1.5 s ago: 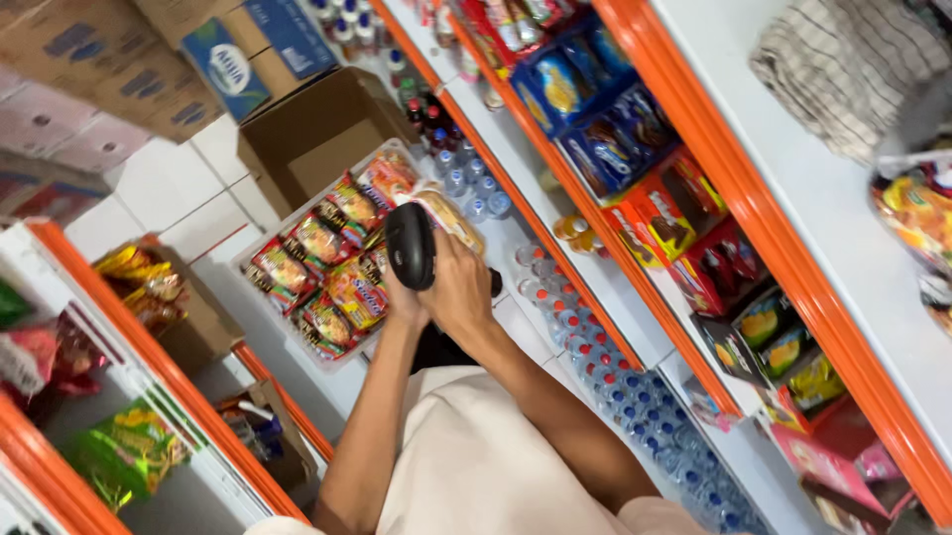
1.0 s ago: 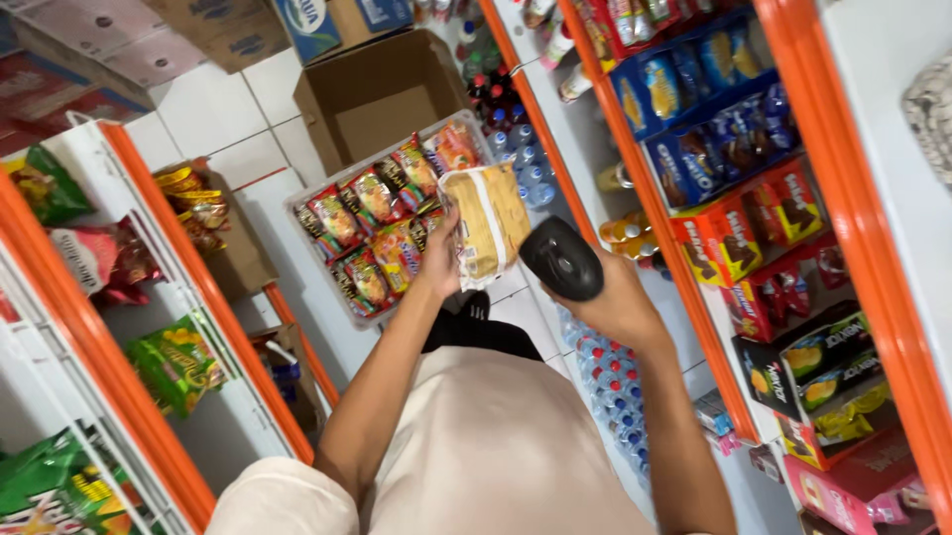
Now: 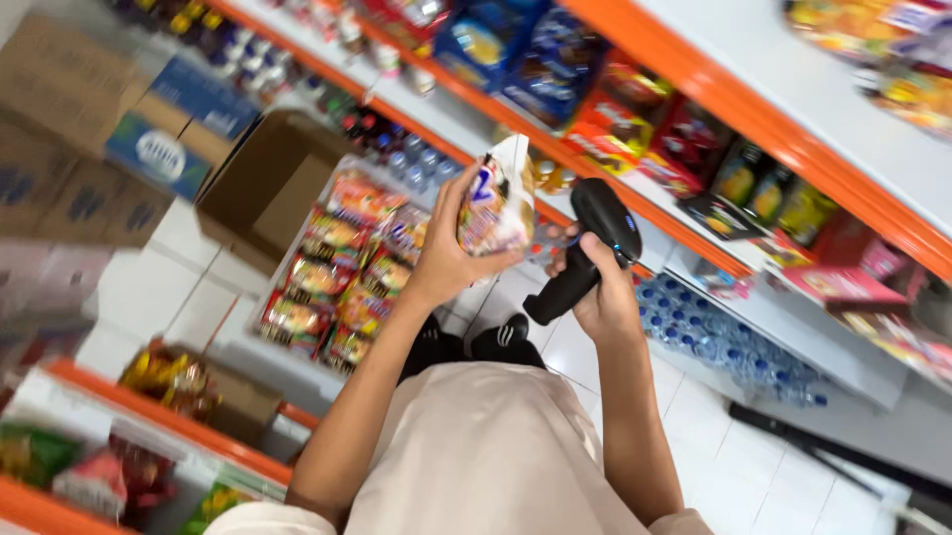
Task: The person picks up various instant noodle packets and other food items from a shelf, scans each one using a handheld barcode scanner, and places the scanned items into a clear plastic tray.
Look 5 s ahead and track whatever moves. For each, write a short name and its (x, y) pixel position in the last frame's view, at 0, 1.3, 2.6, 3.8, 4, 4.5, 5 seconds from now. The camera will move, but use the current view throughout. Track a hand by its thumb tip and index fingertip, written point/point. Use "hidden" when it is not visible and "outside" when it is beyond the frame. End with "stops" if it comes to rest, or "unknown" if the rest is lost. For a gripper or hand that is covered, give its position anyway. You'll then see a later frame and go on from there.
black handheld barcode scanner: (601, 226) (886, 142) (549, 257) (521, 283) (520, 279) (512, 277) (520, 298)
red and white Sukses's noodle packet: (498, 198) (806, 37) (798, 104) stops
red and white Sukses's noodle packet: (406, 233) (406, 233) (406, 233) (406, 233) (438, 295) (440, 291) (502, 314)
left hand: (516, 260)/(478, 170) (807, 109)/outside (491, 284)/(477, 265) (458, 285)/(441, 294) (461, 285)/(436, 296) (445, 286)/(428, 289) (471, 329)/(466, 308)
right hand: (581, 245)/(575, 234) (833, 152)/(851, 116) (538, 276)/(546, 257) (521, 305)/(520, 293) (522, 302)/(521, 290) (511, 298)/(512, 294) (515, 278)/(498, 289)

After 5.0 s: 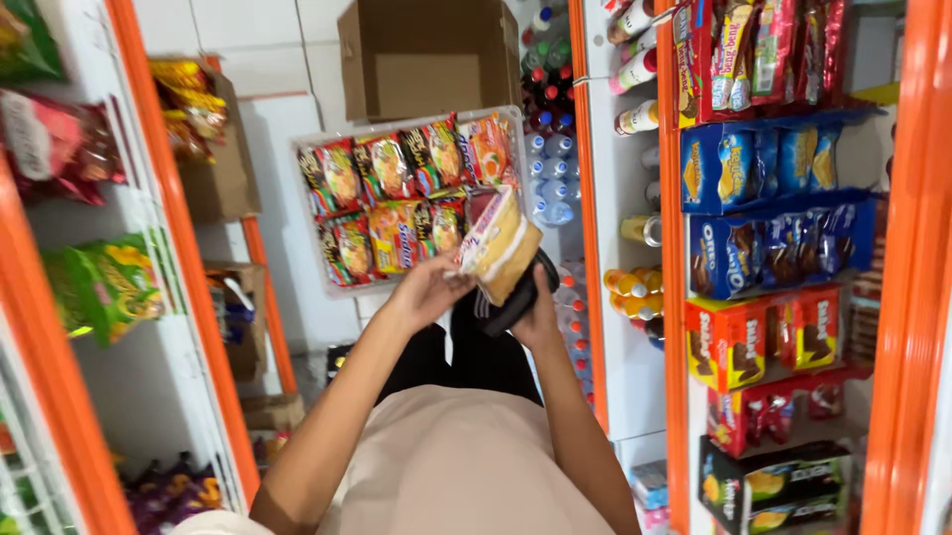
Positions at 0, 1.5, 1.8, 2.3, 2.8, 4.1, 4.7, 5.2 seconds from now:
black handheld barcode scanner: (524, 290) (626, 285) (708, 349) (771, 439) (669, 499) outside outside outside
red and white Sukses's noodle packet: (501, 245) (491, 235) (613, 329) (687, 425) (692, 332) outside outside outside
left hand: (454, 265)/(469, 245) (504, 213)/(521, 190) (589, 275)/(598, 239) (646, 355)/(651, 300) (661, 301)/(664, 247) outside outside outside
right hand: (537, 267)/(513, 264) (565, 275)/(593, 263) (636, 340)/(672, 325) (680, 429)/(726, 411) (615, 502)/(632, 480) outside outside outside

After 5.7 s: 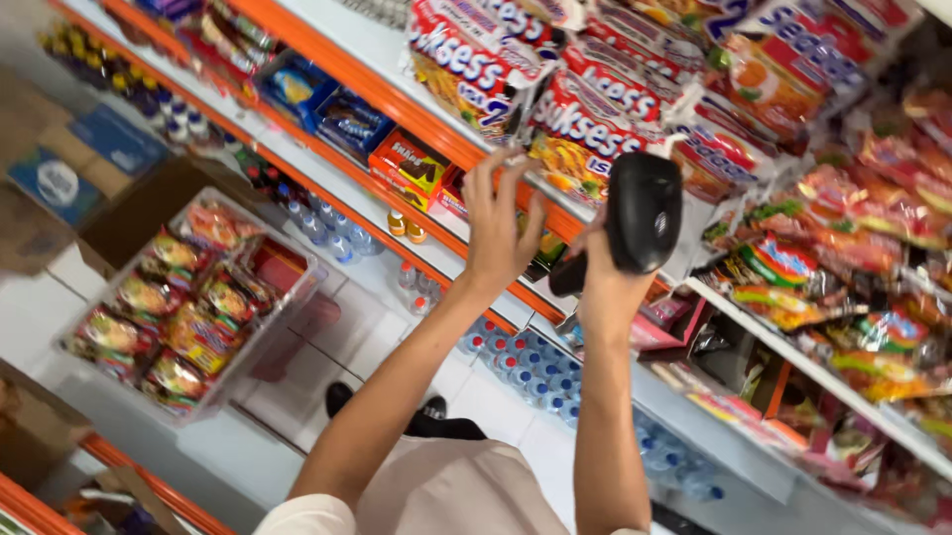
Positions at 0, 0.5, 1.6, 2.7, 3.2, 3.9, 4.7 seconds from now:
black handheld barcode scanner: (643, 213) (379, 312) (356, 321) (311, 292) (211, 293) (299, 219) (418, 269)
black and red Hype Abis noodle packet: (176, 257) (176, 257) (200, 275) (209, 297) (168, 290) (149, 222) (337, 185)
left hand: (537, 202)/(529, 164) (329, 349)/(334, 346) (261, 270)/(210, 258) (195, 311)/(233, 293) (196, 327)/(207, 276) (226, 284)/(198, 206) (337, 246)/(371, 188)
right hand: (589, 232)/(605, 209) (371, 339)/(376, 326) (343, 341)/(353, 334) (302, 316)/(308, 308) (229, 312)/(209, 287) (279, 233)/(287, 231) (426, 243)/(423, 228)

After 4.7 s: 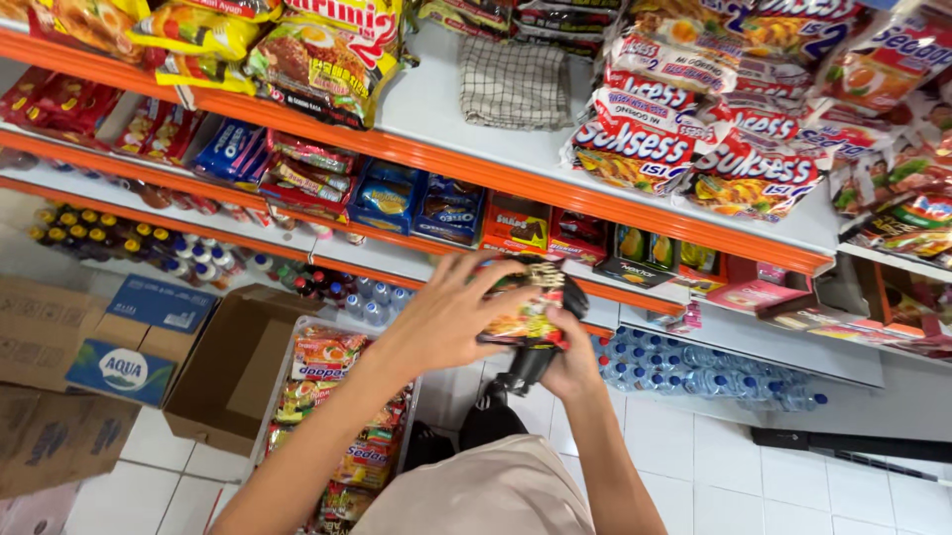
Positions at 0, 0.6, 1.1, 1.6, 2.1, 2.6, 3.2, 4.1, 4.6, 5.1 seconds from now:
black handheld barcode scanner: (547, 334) (578, 326) (568, 336) (553, 349) (552, 344) (520, 218) (565, 172) (522, 261) (465, 415) (499, 422)
checkered cloth: (513, 85) (532, 102) (496, 91) (474, 113) (483, 120) outside hidden hidden hidden hidden
black and red Hype Abis noodle packet: (524, 302) (560, 274) (536, 294) (524, 301) (521, 302) (476, 159) (472, 113) (686, 122) stops
left hand: (516, 353)/(538, 289) (534, 110)/(527, 93) (544, 108)/(529, 73) (526, 135)/(508, 95) (482, 144)/(493, 107) outside (456, 119)/(432, 88) (477, 163)/(468, 135) (395, 472)/(383, 475) (441, 424)/(395, 450)
right hand: (552, 309)/(528, 293) (607, 288)/(575, 270) (584, 294)/(555, 286) (569, 298)/(539, 295) (566, 298)/(530, 289) (527, 164)/(510, 156) (530, 175)/(541, 168) (509, 291)/(505, 285) (477, 435)/(469, 414) (502, 451)/(502, 437)

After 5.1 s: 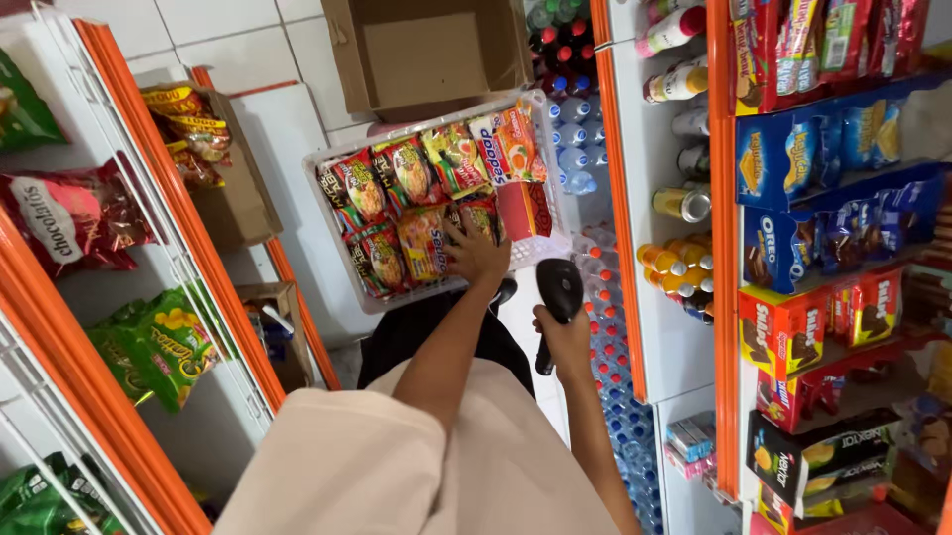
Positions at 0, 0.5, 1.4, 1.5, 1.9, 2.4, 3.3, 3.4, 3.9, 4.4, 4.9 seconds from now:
black handheld barcode scanner: (559, 291) (577, 311) (571, 330) (581, 330) (764, 333) outside (841, 392) (798, 370) (570, 314) (553, 289) (570, 281)
black and red Hype Abis noodle packet: (476, 223) (478, 231) (536, 258) (547, 258) (703, 330) outside outside stops
black and red Hype Abis noodle packet: (409, 169) (409, 169) (409, 169) (409, 169) (409, 169) (409, 169) (409, 169) (409, 169) (409, 169) (409, 169) (449, 177)
left hand: (510, 238)/(461, 211) (511, 249)/(465, 230) (503, 291)/(530, 251) (512, 296)/(546, 247) (625, 370)/(714, 304) (944, 373)/outside outside outside (465, 246)/(457, 239) (483, 186)/(441, 158) (486, 192)/(438, 160)
right hand: (536, 309)/(546, 302) (554, 328)/(557, 324) (566, 358)/(578, 322) (574, 360)/(585, 318) (752, 341)/(745, 311) (951, 399)/outside (815, 390)/(809, 377) (771, 374)/(765, 360) (550, 330)/(550, 327) (532, 304)/(535, 298) (549, 294)/(553, 292)

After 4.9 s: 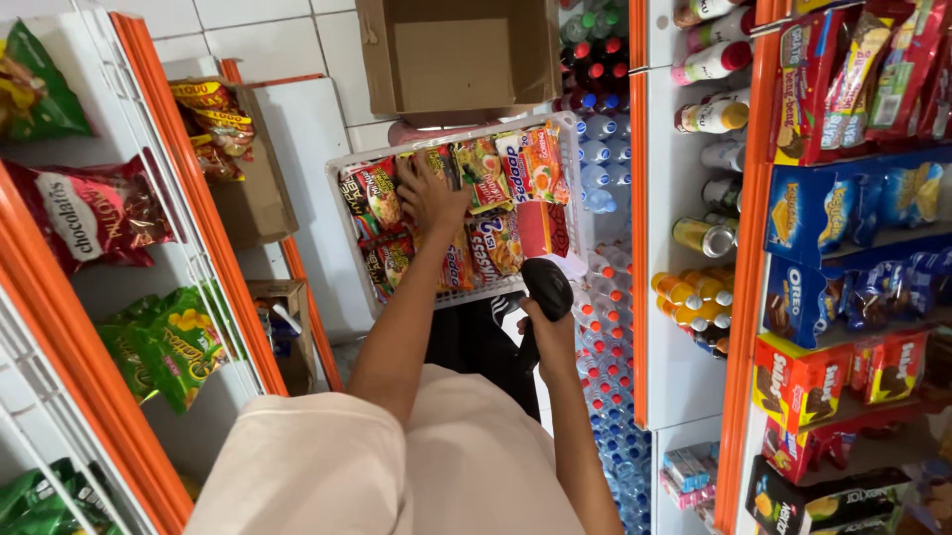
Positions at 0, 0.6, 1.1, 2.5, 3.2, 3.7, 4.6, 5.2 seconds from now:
black handheld barcode scanner: (546, 290) (543, 306) (549, 319) outside outside (798, 332) (519, 289) (501, 308)
black and red Hype Abis noodle packet: (427, 171) (467, 240) (499, 227) outside outside outside hidden hidden
black and red Hype Abis noodle packet: (372, 195) (372, 195) (372, 195) (372, 195) (372, 195) (372, 195) (393, 171) (423, 226)
left hand: (468, 189)/(420, 152) (434, 239)/(469, 226) (479, 282)/(510, 203) outside outside outside (431, 185)/(374, 155) (440, 242)/(411, 214)
right hand: (523, 302)/(527, 300) (529, 337)/(539, 301) (539, 351)/(556, 319) outside outside (755, 334)/(756, 324) (496, 306)/(499, 304) (498, 335)/(500, 314)

